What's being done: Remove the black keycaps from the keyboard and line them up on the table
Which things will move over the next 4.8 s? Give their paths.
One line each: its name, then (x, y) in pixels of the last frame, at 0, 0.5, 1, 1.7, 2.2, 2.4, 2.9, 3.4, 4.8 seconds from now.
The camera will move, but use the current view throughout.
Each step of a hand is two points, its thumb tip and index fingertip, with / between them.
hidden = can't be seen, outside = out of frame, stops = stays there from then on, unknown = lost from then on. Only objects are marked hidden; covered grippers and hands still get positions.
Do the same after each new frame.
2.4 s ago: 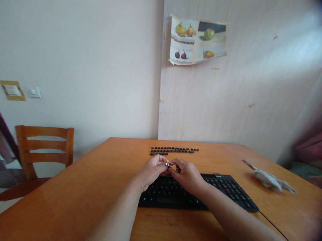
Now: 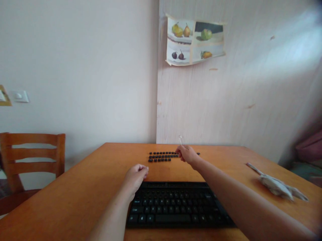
wire keycap puller: (181, 148) (189, 173) (181, 184) (171, 186) (177, 183) (180, 182) (185, 174) (189, 173) (183, 155)
black keycap: hidden hidden hidden (170, 201) (170, 201) (170, 201) (173, 180) (171, 180) (178, 159)
left hand: (149, 168)/(148, 171) (152, 170)/(150, 173) (154, 171)/(153, 174) (156, 172)/(154, 176) (160, 175)/(158, 176) (165, 181)/(163, 179) (169, 178)/(169, 173) (172, 183)/(171, 173) (151, 167)/(150, 170)
right hand: (179, 148)/(176, 154) (186, 170)/(186, 175) (176, 191)/(173, 192) (169, 193)/(173, 199) (168, 186)/(173, 191) (170, 185)/(174, 190) (178, 171)/(180, 178) (181, 171)/(176, 173) (180, 162)/(180, 161)

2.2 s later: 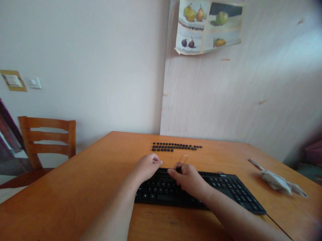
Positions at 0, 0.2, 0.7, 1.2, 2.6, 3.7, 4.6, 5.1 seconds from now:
wire keycap puller: (179, 169) (181, 169) (187, 162) (190, 161) (185, 147) (180, 147) (189, 161) (183, 171)
black keycap: (171, 184) (171, 184) (175, 166) (173, 166) (180, 150) (175, 150) stops
left hand: (163, 162)/(160, 163) (167, 168)/(165, 166) (171, 165)/(171, 160) (174, 169)/(173, 161) (154, 155)/(153, 157) (157, 156)/(155, 160) (163, 157)/(160, 160) (166, 160)/(164, 163)
right hand: (170, 171)/(173, 176) (171, 171)/(175, 175) (180, 159)/(182, 166) (183, 158)/(178, 160) (182, 153)/(181, 152) (178, 151)/(178, 151) (184, 163)/(182, 163) (180, 175)/(177, 177)

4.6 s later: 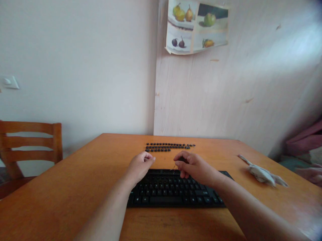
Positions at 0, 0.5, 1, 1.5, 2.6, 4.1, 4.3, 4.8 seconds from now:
wire keycap puller: (181, 161) (176, 171) (173, 172) (178, 169) (180, 163) (182, 146) (180, 146) (175, 147)
black keycap: hidden hidden (170, 184) (170, 184) (167, 168) (177, 150) (177, 150) (172, 150)
left hand: (156, 158)/(153, 161) (159, 162)/(156, 164) (159, 163)/(157, 165) (160, 164)/(157, 166) (168, 171)/(168, 168) (148, 155)/(147, 157) (148, 156)/(147, 158) (150, 158)/(148, 162)
right hand: (176, 163)/(175, 163) (172, 176)/(170, 178) (169, 178)/(168, 180) (169, 170)/(172, 175) (173, 161)/(174, 166) (179, 153)/(179, 152) (179, 152)/(178, 152) (176, 152)/(174, 151)

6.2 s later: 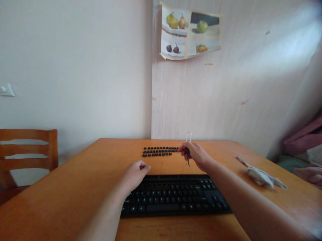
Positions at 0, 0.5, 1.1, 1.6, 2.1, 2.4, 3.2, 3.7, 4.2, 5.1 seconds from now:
wire keycap puller: (188, 151) (178, 171) (175, 179) (177, 173) (181, 168) (182, 164) (177, 178) (177, 170) (184, 152) (178, 150)
black keycap: hidden hidden (172, 191) (172, 191) (173, 183) (171, 175) (165, 172) (167, 166) (180, 153) (174, 154)
left hand: (151, 167)/(148, 170) (153, 168)/(150, 171) (154, 170)/(151, 172) (159, 174)/(156, 173) (162, 183)/(160, 177) (165, 181)/(165, 171) (165, 174)/(164, 170) (164, 170)/(163, 166) (156, 168)/(154, 170) (156, 172)/(155, 174)
right hand: (184, 145)/(180, 152) (174, 177)/(171, 177) (172, 184)/(169, 187) (168, 176)/(171, 180) (174, 169)/(177, 174) (173, 163)/(177, 169) (169, 174)/(165, 170) (170, 170)/(169, 166) (182, 155)/(181, 155) (176, 155)/(174, 154)

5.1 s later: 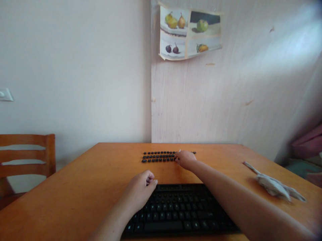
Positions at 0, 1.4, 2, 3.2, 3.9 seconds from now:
wire keycap puller: (180, 155) (179, 154) (182, 154) (184, 187) (187, 187)
left hand: (156, 181)/(155, 183) (158, 182)/(156, 184) (157, 182)/(155, 184) (159, 184)/(156, 185) (164, 190)/(164, 186)
right hand: (177, 160)/(176, 159) (178, 159)/(175, 159) (179, 155)/(178, 156) (176, 186)/(181, 195) (178, 188)/(181, 195)

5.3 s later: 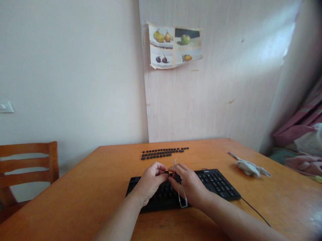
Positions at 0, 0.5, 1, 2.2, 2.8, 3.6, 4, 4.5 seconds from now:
wire keycap puller: (179, 181) (178, 177) (183, 151) (177, 152) (181, 146) (186, 169) (184, 173) (182, 174)
black keycap: (167, 173) (168, 173) (179, 153) (174, 154) stops
left hand: (169, 175)/(166, 171) (168, 174)/(166, 169) (153, 166)/(151, 169) (152, 167)/(150, 171) (153, 168)/(152, 171) (158, 172)/(156, 174) stops
right hand: (172, 179)/(168, 173) (173, 177)/(170, 174) (181, 155)/(180, 154) (176, 156)/(174, 154) (177, 147)/(177, 149) (177, 172)/(180, 176) (177, 175)/(180, 179) (177, 176)/(179, 180)

